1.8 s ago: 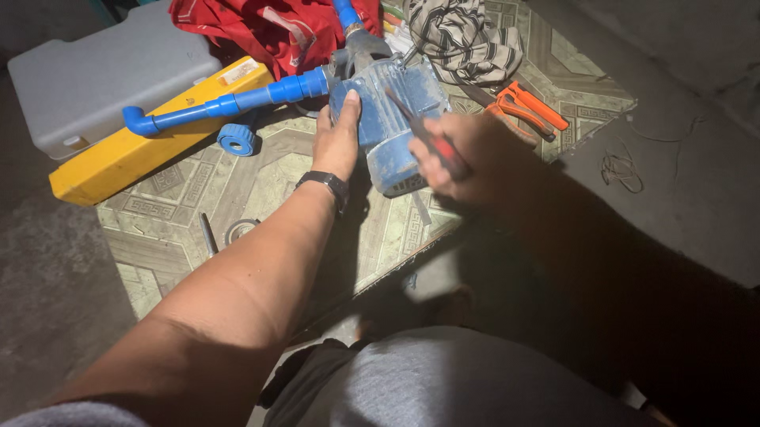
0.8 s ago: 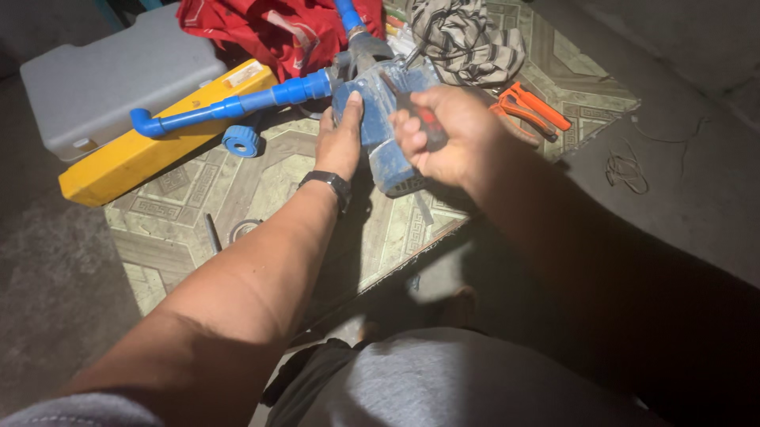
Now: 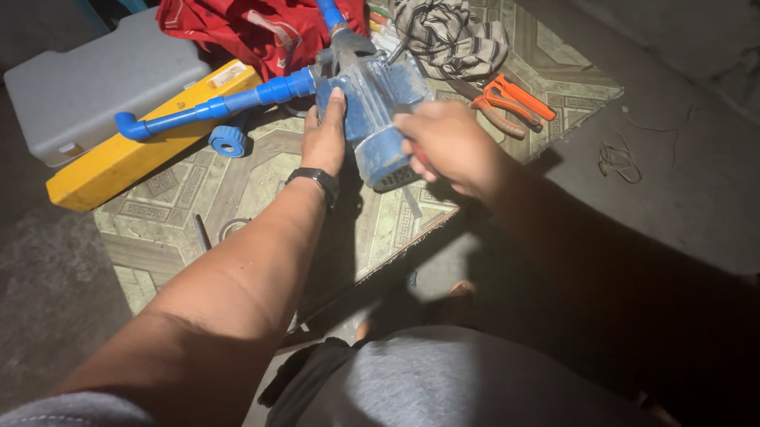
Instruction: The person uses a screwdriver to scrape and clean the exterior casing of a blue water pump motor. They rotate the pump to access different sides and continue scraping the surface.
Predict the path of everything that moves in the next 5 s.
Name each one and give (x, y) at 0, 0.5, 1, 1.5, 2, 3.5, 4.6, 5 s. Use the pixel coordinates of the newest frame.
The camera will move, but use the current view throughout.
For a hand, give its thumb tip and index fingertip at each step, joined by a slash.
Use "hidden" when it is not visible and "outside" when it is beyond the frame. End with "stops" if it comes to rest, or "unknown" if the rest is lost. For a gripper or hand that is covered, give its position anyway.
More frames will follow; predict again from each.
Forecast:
screwdriver with red and black handle: (411, 145) (432, 134) (411, 116) (413, 124) (403, 107) (390, 97) (396, 98) (385, 79)
right hand: (397, 117)/(402, 138) (426, 118)/(419, 140) (403, 98)/(403, 114) (409, 106)/(404, 123) (397, 91)/(392, 108) (414, 144)/(399, 98) (416, 134)/(404, 92) (411, 131)/(395, 85)

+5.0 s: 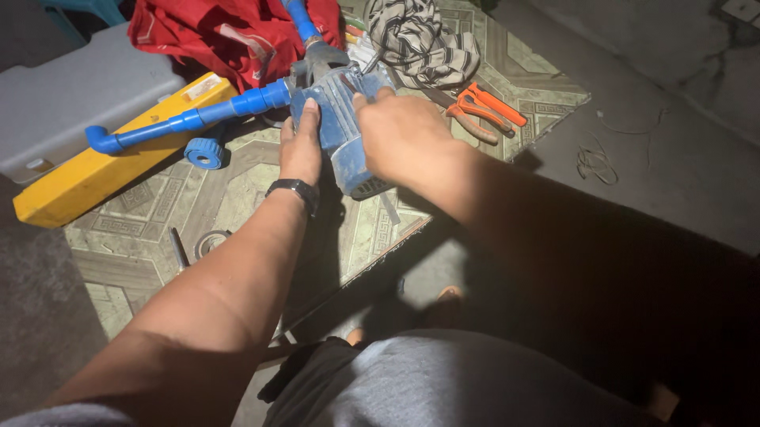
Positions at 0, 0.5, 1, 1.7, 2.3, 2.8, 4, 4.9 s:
screwdriver with red and black handle: (356, 93) (360, 99) (358, 99) (386, 119) (393, 133) (390, 130) (380, 110) (395, 127)
right hand: (384, 141)/(367, 98) (381, 127)/(361, 94) (390, 136)/(375, 107) (396, 146)/(392, 123) (401, 158)/(403, 115) (392, 152)/(395, 115) (390, 138)/(392, 97) (399, 147)/(394, 146)

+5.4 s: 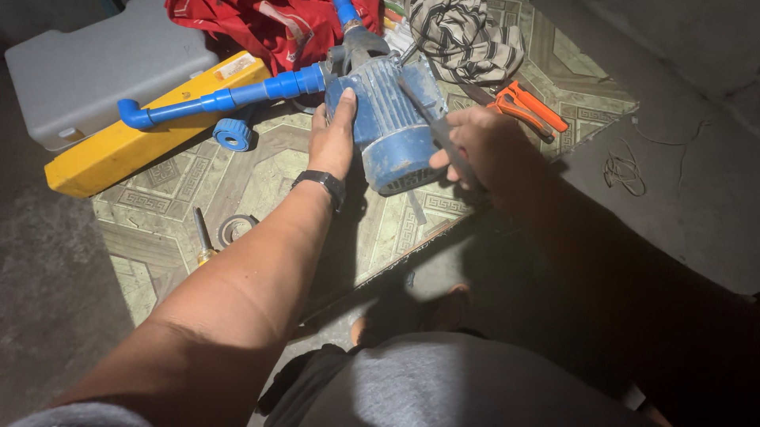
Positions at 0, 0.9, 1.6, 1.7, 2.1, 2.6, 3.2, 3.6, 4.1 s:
screwdriver with red and black handle: (439, 130) (436, 141) (417, 118) (410, 109) (404, 106) (409, 75) (418, 114) (420, 118) (443, 126)
right hand: (459, 139)/(442, 128) (446, 159)/(435, 143) (421, 134)/(409, 137) (416, 124)/(404, 120) (411, 123)/(398, 109) (407, 84)/(405, 51) (424, 124)/(414, 104) (411, 106)/(405, 92) (438, 114)/(425, 104)

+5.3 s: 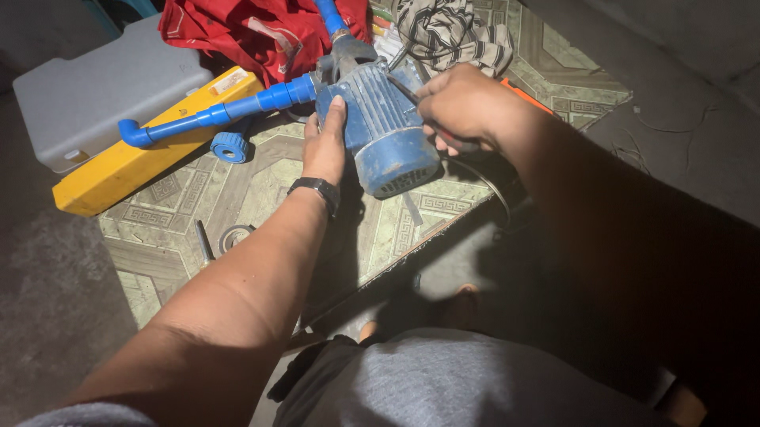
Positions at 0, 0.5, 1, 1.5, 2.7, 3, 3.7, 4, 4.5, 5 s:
screwdriver with red and black handle: (425, 111) (431, 126) (420, 119) (415, 132) (399, 113) (377, 91) (383, 72) (386, 94) (381, 97) (378, 111)
right hand: (424, 114)/(412, 103) (429, 127)/(421, 119) (412, 109)/(406, 113) (416, 124)/(408, 112) (413, 140)/(405, 100) (402, 135)/(397, 113) (381, 93)/(371, 73) (387, 118)/(382, 90) (384, 123)/(381, 99) (381, 130)/(377, 107)

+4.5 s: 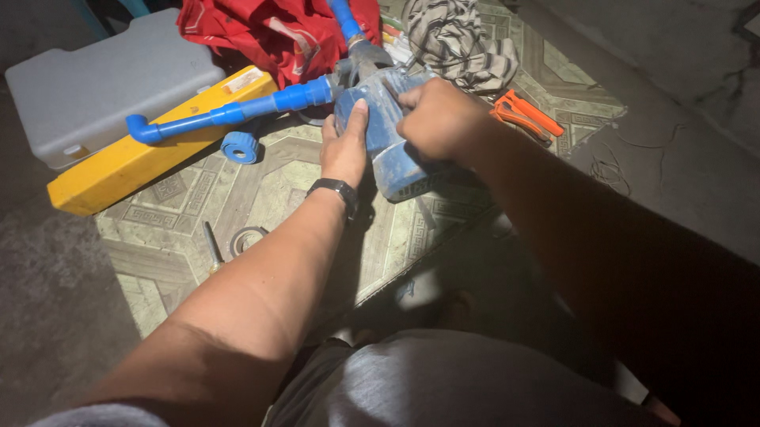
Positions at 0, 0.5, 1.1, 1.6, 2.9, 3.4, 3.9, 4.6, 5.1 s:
blue water pump motor with pipes: (387, 120) (386, 122) (386, 122) (388, 118) (401, 121) (410, 125) stops
screwdriver with red and black handle: (401, 106) (398, 119) (386, 97) (401, 40) (475, 152) (450, 133) (447, 134) (453, 140) (460, 161)
left hand: (362, 104)/(328, 116) (358, 105)/(328, 117) (364, 104)/(329, 116) (360, 100)/(326, 114) (376, 88)/(354, 75) (399, 98)/(369, 66) (398, 97)/(368, 67) (400, 95)/(377, 67) (401, 96)/(375, 67)
right hand: (405, 131)/(400, 108) (403, 138)/(396, 116) (413, 122)/(423, 133) (399, 72)/(388, 43) (476, 175)/(470, 134) (448, 157)/(449, 123) (444, 160)/(445, 129) (449, 168)/(453, 128) (462, 191)/(465, 172)

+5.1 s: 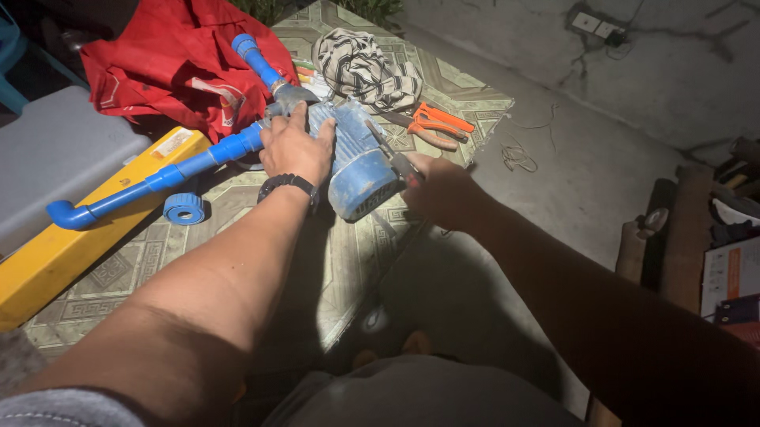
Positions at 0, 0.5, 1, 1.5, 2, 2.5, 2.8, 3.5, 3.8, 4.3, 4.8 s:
screwdriver with red and black handle: (403, 165) (397, 152) (381, 147) (389, 145) (392, 155) (402, 119) (394, 161) (387, 169) (387, 176) (376, 174) (434, 172)
left hand: (333, 123)/(301, 103) (334, 124)/(301, 104) (332, 125)/(300, 107) (311, 122)/(300, 102) (298, 122)/(286, 112) (294, 121)/(288, 117) (291, 121)/(286, 117) (279, 117)/(287, 117) (278, 117)/(287, 126) (284, 116)/(291, 126) (303, 119)/(286, 120)
right hand: (412, 190)/(409, 173) (409, 185)/(408, 157) (387, 165)/(391, 149) (399, 167)/(392, 159) (410, 174)/(403, 176) (412, 154)/(404, 159) (403, 164)/(393, 166) (400, 189)/(402, 182) (395, 194)/(392, 173) (388, 193)/(386, 173) (426, 193)/(439, 199)

